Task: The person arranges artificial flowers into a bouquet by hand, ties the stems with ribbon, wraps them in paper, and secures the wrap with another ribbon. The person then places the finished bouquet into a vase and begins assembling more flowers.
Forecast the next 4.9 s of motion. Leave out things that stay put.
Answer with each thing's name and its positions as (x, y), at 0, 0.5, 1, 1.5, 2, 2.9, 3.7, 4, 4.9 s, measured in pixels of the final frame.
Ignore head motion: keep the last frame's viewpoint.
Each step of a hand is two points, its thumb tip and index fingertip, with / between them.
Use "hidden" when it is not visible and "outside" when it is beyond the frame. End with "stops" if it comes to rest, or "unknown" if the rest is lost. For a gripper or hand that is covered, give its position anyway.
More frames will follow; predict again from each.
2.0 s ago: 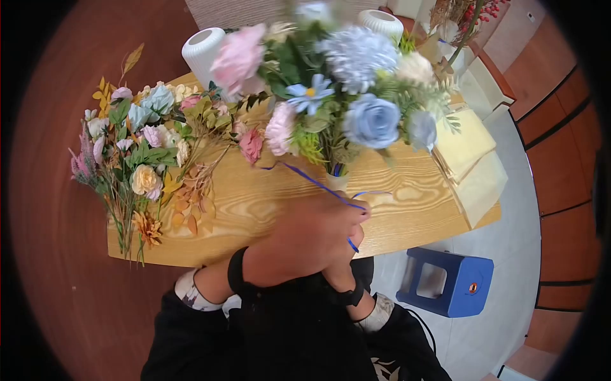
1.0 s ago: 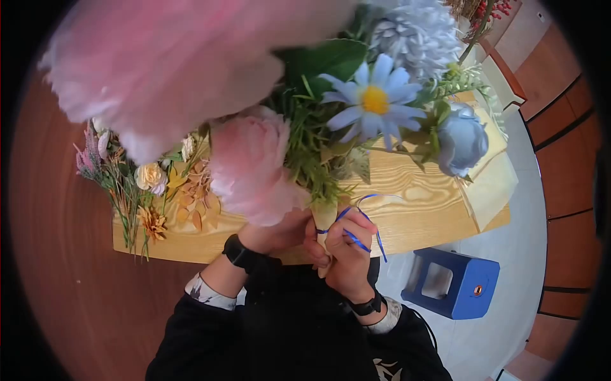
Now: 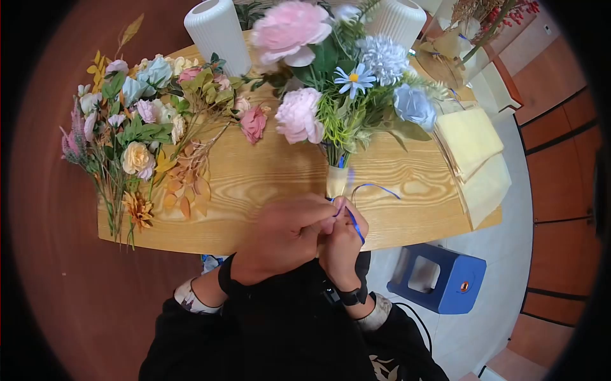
pink and blue flower bouquet: (344, 95) (293, 100) (292, 100) (285, 99) (288, 100) (264, 116) (328, 90) (316, 97) (336, 95)
blue ribbon: (344, 207) (348, 232) (349, 226) (346, 228) (317, 210) (306, 242) (337, 211) stops
left hand: (322, 216)/(334, 217) (328, 244)/(350, 228) (318, 245)/(350, 233) (325, 227)/(351, 213) (300, 218)/(307, 218) (285, 189)/(284, 167) (292, 221)/(308, 230) (306, 247)/(300, 248) (310, 201)/(325, 213)
right hand: (342, 200)/(322, 201) (321, 214)/(312, 203) (320, 214)/(311, 212) (314, 217)/(308, 209) (319, 207)/(306, 207) (314, 240)/(294, 242) (340, 211)/(322, 198) (331, 211)/(323, 201) (336, 213)/(319, 220)

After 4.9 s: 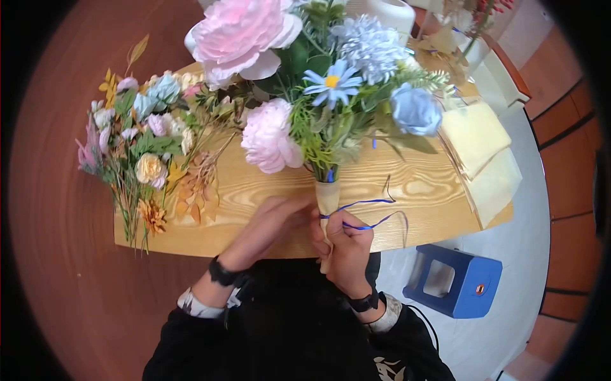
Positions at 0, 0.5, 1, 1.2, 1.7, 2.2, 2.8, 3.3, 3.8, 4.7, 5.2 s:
pink and blue flower bouquet: (325, 100) (356, 98) (324, 109) (311, 109) (302, 121) (291, 125) stops
blue ribbon: (330, 215) (345, 205) (328, 208) (328, 207) (329, 206) (316, 221) (315, 209) (311, 206) (308, 207) (301, 203) (320, 209)
left hand: (306, 203)/(323, 214) (320, 192)/(333, 201) (315, 213)/(322, 202) (314, 214)/(323, 202) (321, 205)/(322, 202) (316, 226)/(322, 215) (308, 208)/(310, 210) (308, 208)/(310, 207) (312, 215)/(311, 216) (313, 215)/(312, 214) (310, 211)/(313, 209)
right hand: (331, 213)/(316, 221) (350, 205)/(329, 205) (333, 198)/(317, 210) (322, 203)/(313, 207) (335, 218)/(334, 210) (310, 228)/(312, 219) (327, 213)/(324, 208) (329, 206)/(327, 188) (308, 202)/(303, 200) (295, 161)/(276, 144) (344, 221)/(333, 203)

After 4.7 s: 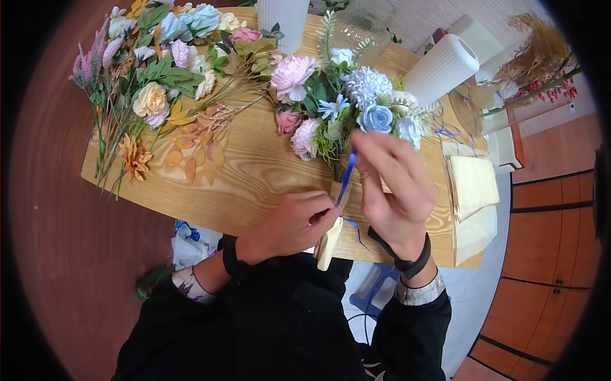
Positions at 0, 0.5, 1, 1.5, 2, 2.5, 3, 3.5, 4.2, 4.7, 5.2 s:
pink and blue flower bouquet: (347, 116) (344, 116) (343, 115) (343, 113) (338, 110) (339, 115) (341, 119) (339, 118) (340, 126) (338, 126) (344, 118)
blue ribbon: (341, 202) (344, 210) (339, 204) (336, 203) (331, 198) (327, 208) (326, 217) (322, 219) (321, 222) (323, 218) (331, 212)
left hand: (336, 214)/(334, 213) (334, 209)/(335, 208) (331, 205)/(332, 204) (334, 206)/(326, 208) (321, 213)/(329, 204) (318, 213)/(326, 202) (318, 219)/(323, 210) (277, 214)/(292, 233) (282, 168)/(282, 194) (298, 183)/(286, 206) (291, 196)/(298, 190)
right hand: (362, 162)/(359, 139) (363, 228)/(362, 210) (340, 218)/(344, 199) (340, 208)/(340, 207) (334, 209)/(332, 209) (334, 211)/(333, 209) (337, 215)/(334, 213) (341, 222)/(338, 224) (356, 216)/(349, 229) (358, 207)/(352, 224) (369, 207)/(355, 217)

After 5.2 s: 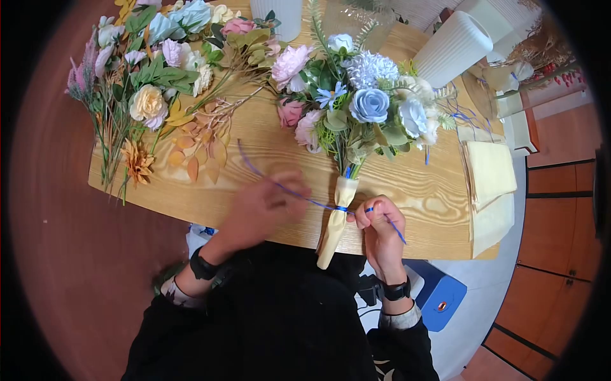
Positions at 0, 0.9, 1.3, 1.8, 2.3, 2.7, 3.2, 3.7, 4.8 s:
blue ribbon: (341, 209) (339, 212) (348, 204) (348, 221) (336, 212) (332, 213) (333, 208) (334, 207) (324, 206)
left hand: (297, 193)/(305, 186) (328, 209)/(335, 211) (339, 204)/(340, 203) (332, 221)/(340, 214) (333, 212)/(329, 214) (326, 202)/(327, 206) (327, 200)/(330, 198) (329, 214)/(316, 200) (316, 211)/(328, 203)
right hand: (381, 201)/(367, 212) (373, 200)/(357, 211) (375, 197)/(371, 213) (365, 225)/(358, 232) (333, 215)/(342, 198) (344, 219)/(344, 215) (340, 215)/(337, 208) (342, 208)/(340, 208) (336, 209)/(333, 210)

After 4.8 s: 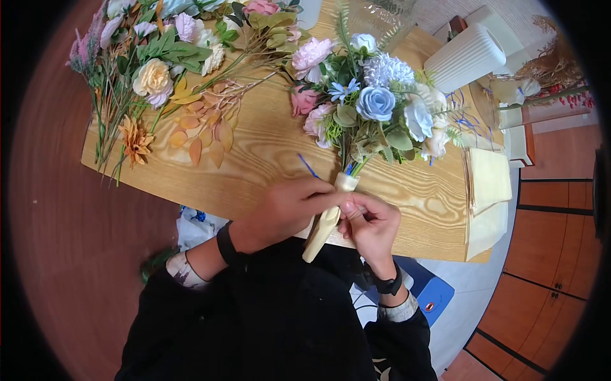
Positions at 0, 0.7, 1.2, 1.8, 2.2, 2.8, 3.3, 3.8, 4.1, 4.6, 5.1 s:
pink and blue flower bouquet: (365, 107) (364, 105) (373, 111) (435, 124) (386, 106) (504, 122) (548, 141) (556, 153) (555, 153) (590, 143) hidden
blue ribbon: (334, 198) (336, 203) (345, 211) (374, 216) (389, 197) (414, 159) (448, 160) (463, 173) (473, 176) (512, 116) (543, 37)
left hand: (325, 203)/(339, 196) (307, 216)/(320, 209) (310, 200)/(312, 183) (378, 223)/(387, 193) (384, 157)/(387, 122) (407, 181)/(407, 151) (401, 184)/(411, 151) (392, 196)/(397, 171) (401, 206)/(413, 170) (339, 200)/(346, 195) (325, 214)/(330, 209)
right hand: (345, 202)/(341, 203) (368, 206)/(363, 209) (382, 203)/(392, 182) (387, 190)/(393, 172) unknown

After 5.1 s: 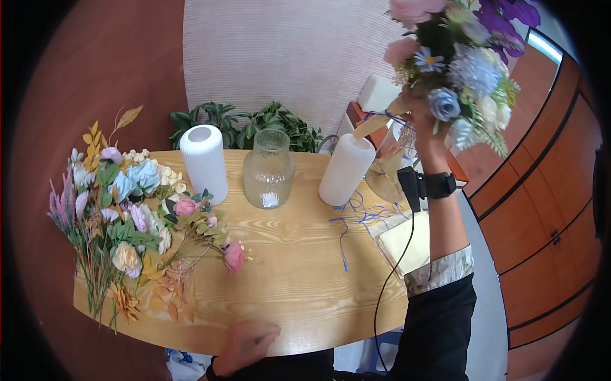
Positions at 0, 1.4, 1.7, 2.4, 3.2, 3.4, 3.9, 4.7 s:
pink and blue flower bouquet: (449, 76) (374, 130) (374, 129) (365, 121) stops
left hand: (275, 336)/(277, 332) (343, 102)/(358, 84) (346, 103)/(363, 84) (271, 289)/(280, 255) (235, 323)/(238, 323) (234, 322)/(236, 324) (232, 324)/(236, 320) (93, 264)/(89, 268)
right hand: (409, 99)/(407, 93) (352, 169)/(353, 154) (352, 173)/(361, 153) (338, 181)/(351, 158) (336, 225)/(344, 210) (335, 222)/(342, 209) (336, 225)/(339, 213) (313, 242)/(310, 231)

